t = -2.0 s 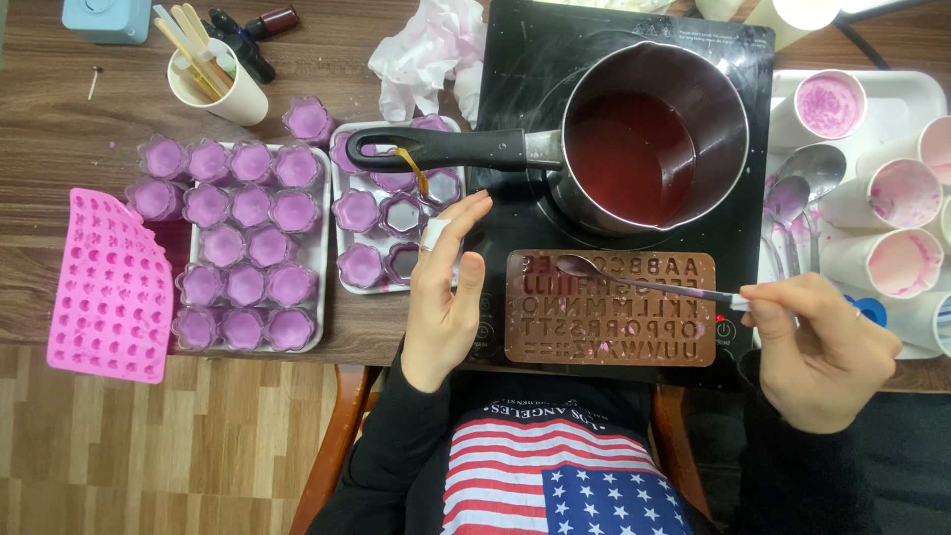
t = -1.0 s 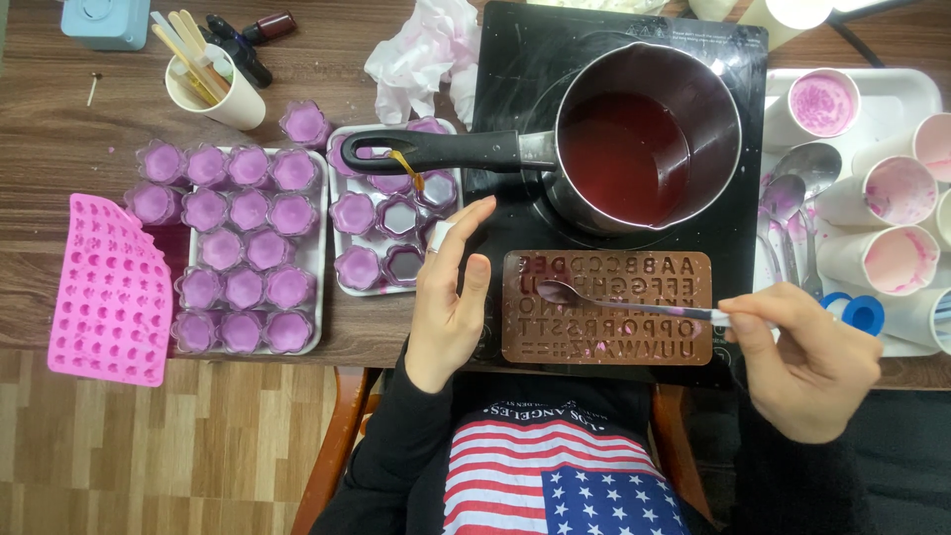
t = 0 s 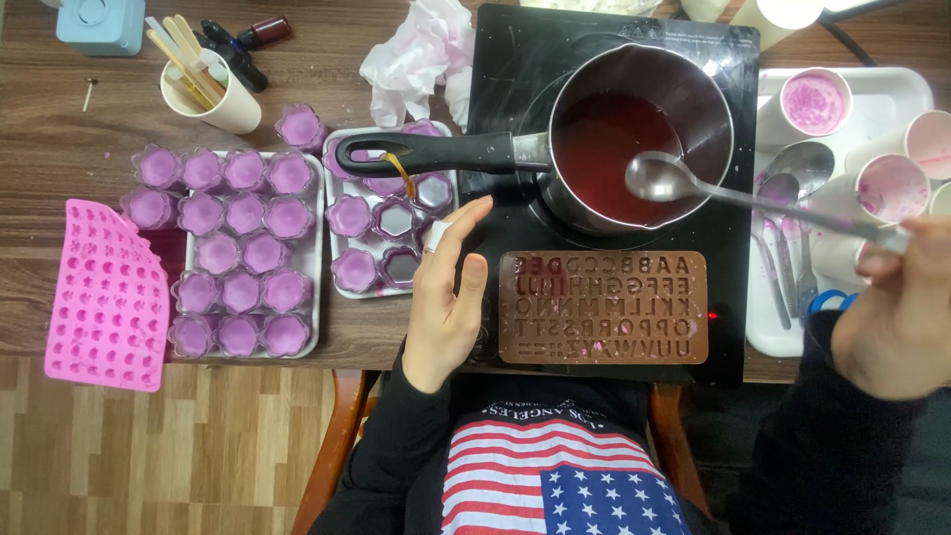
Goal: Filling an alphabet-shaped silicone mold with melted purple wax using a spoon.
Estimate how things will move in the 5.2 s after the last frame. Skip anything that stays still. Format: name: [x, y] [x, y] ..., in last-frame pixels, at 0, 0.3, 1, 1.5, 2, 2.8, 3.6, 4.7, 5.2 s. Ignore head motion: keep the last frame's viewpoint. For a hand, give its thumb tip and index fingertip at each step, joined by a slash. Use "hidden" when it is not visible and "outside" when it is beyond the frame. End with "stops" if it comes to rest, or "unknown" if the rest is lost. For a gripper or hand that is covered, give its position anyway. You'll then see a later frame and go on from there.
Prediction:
long-handled metal spoon: [765, 205] [702, 169] [662, 185] [678, 188] [660, 262] [641, 274] [630, 279] [690, 159] [638, 175]
right hand: [917, 263]/[891, 254] [828, 181]/[820, 181] [783, 186]/[767, 188] [806, 199]/[795, 201] [786, 255]/[769, 258] [744, 268]/[736, 263] [736, 270]/[729, 262] [815, 167]/[801, 172] [728, 162]/[718, 165]

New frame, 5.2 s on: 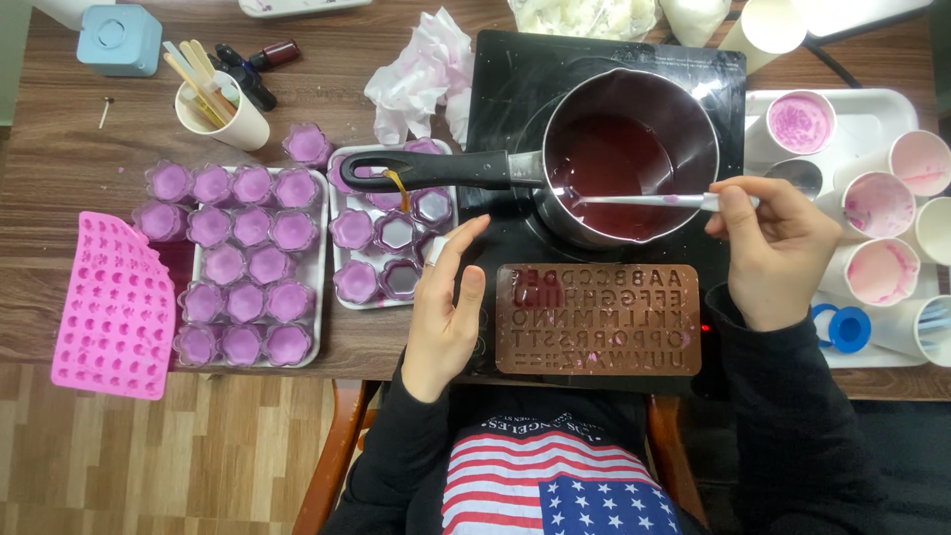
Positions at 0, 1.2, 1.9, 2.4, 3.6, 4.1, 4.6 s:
long-handled metal spoon: [642, 199] [685, 187] [684, 197] [676, 267] [667, 299] [667, 309] [698, 305]
right hand: [729, 189]/[719, 191] [806, 204]/[794, 202] [807, 212]/[794, 212] [802, 268]/[785, 269] [773, 297]/[767, 292] [776, 310]/[772, 311] [838, 298]/[824, 297]

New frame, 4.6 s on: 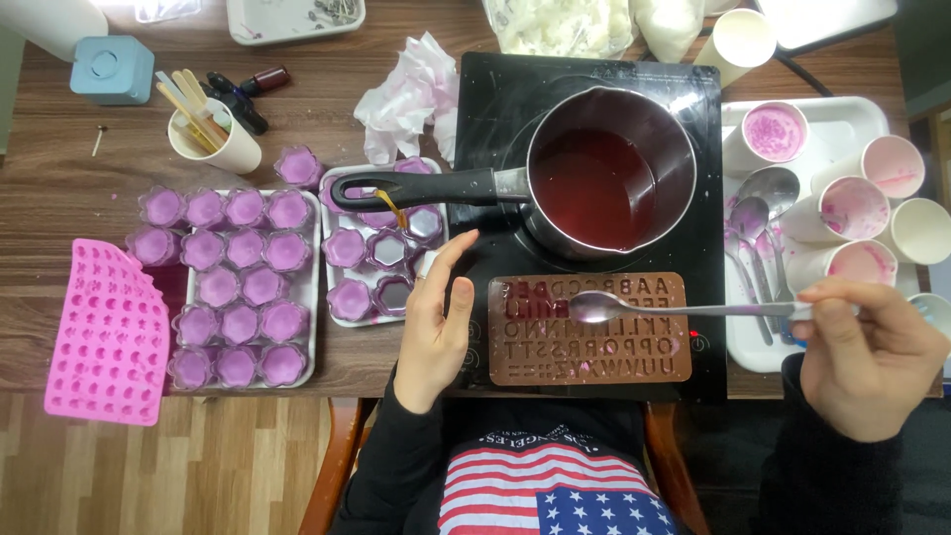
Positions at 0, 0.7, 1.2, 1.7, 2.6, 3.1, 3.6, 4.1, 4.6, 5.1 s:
long-handled metal spoon: [689, 311] [651, 192] [629, 205] [642, 202] [673, 294] [666, 301] [672, 300] [682, 304] [677, 308] [661, 325]
right hand: [826, 300]/[813, 299] [742, 196]/[737, 198] [728, 196]/[717, 194] [759, 200]/[743, 206] [792, 287]/[775, 291] [770, 294]/[759, 294] [777, 292]/[768, 290] [792, 295]/[784, 296] [785, 298]/[777, 297] [762, 316]/[764, 321]

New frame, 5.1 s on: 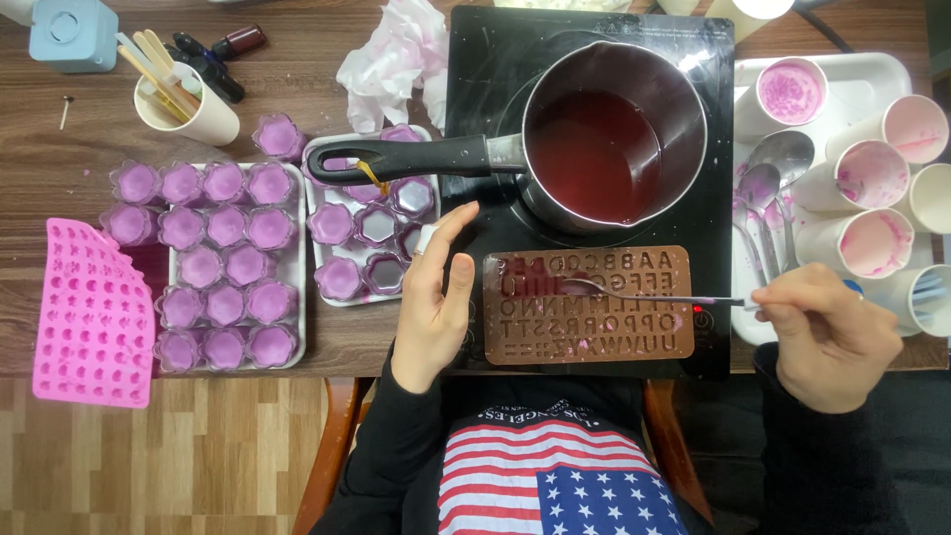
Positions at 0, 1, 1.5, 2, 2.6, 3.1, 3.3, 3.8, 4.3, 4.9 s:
long-handled metal spoon: [660, 299] [636, 290] [620, 290] [650, 271] [710, 246] [658, 169] [648, 163] [634, 181] [658, 166] [678, 172]
left hand: [468, 252]/[471, 209] [466, 254]/[470, 210] [466, 255]/[471, 211] [467, 254]/[470, 211] [467, 254]/[471, 210] [477, 257]/[462, 199] [475, 257]/[452, 195] stops
right hand: [764, 288]/[765, 293] [737, 286]/[738, 291] [716, 289]/[718, 285] [762, 273]/[758, 276] [850, 243]/[831, 249] [775, 178]/[760, 180] [753, 169]/[741, 170] [731, 167]/[719, 174] [780, 166]/[766, 173] [812, 177]/[794, 187]

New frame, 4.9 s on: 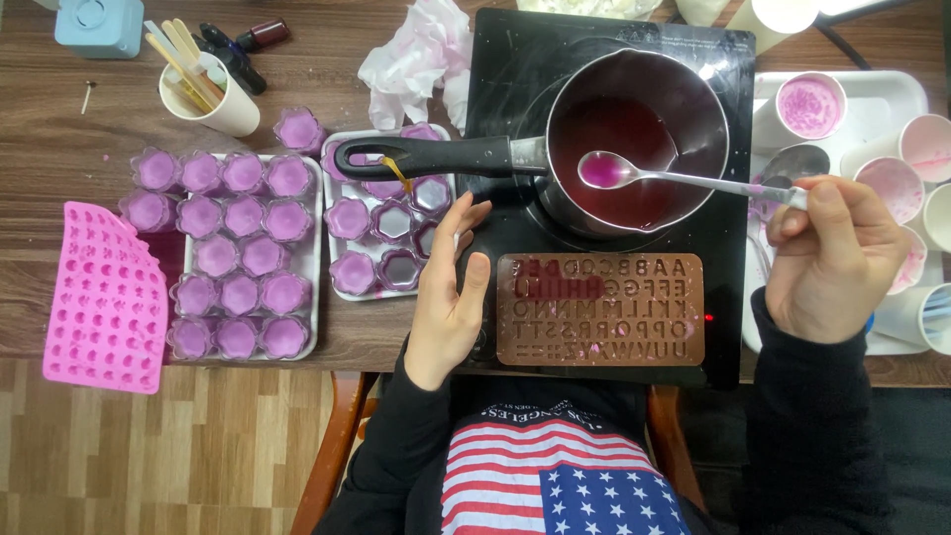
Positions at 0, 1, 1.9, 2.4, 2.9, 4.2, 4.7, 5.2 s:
long-handled metal spoon: [691, 180] [660, 277] [675, 274] [672, 278] [664, 289] [710, 275] [698, 160] [657, 184]
left hand: [486, 254]/[467, 195] [484, 249]/[468, 193] [483, 251]/[471, 196] [482, 250]/[473, 197] [482, 251]/[473, 198] [484, 251]/[477, 199] [490, 255]/[492, 211] [488, 256]/[494, 217]
right hand: [825, 189]/[807, 199] [769, 268]/[757, 268] [783, 271]/[773, 271] [782, 275]/[775, 278] [770, 292]/[768, 288] [869, 292]/[854, 295] [824, 185]/[807, 189] [734, 176]/[726, 179]

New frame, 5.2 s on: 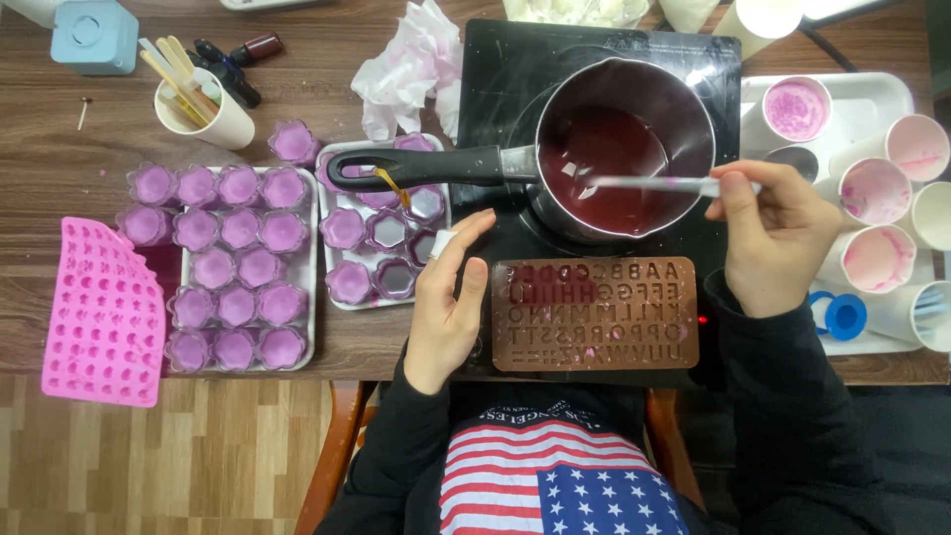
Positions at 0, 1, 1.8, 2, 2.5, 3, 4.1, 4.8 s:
long-handled metal spoon: [651, 183] [666, 175] [662, 269] [643, 285] [620, 292] [618, 292] [632, 316] [627, 323]
left hand: [483, 258]/[489, 219] [482, 256]/[477, 205] [478, 253]/[475, 203] [475, 251]/[472, 203] stops
right hand: [726, 174]/[719, 177] [793, 185]/[777, 191] [785, 264]/[769, 268] [758, 273]/[740, 274] [726, 276]/[713, 268] [720, 281]/[713, 271] [734, 310]/[737, 307] [714, 333]/[725, 330]

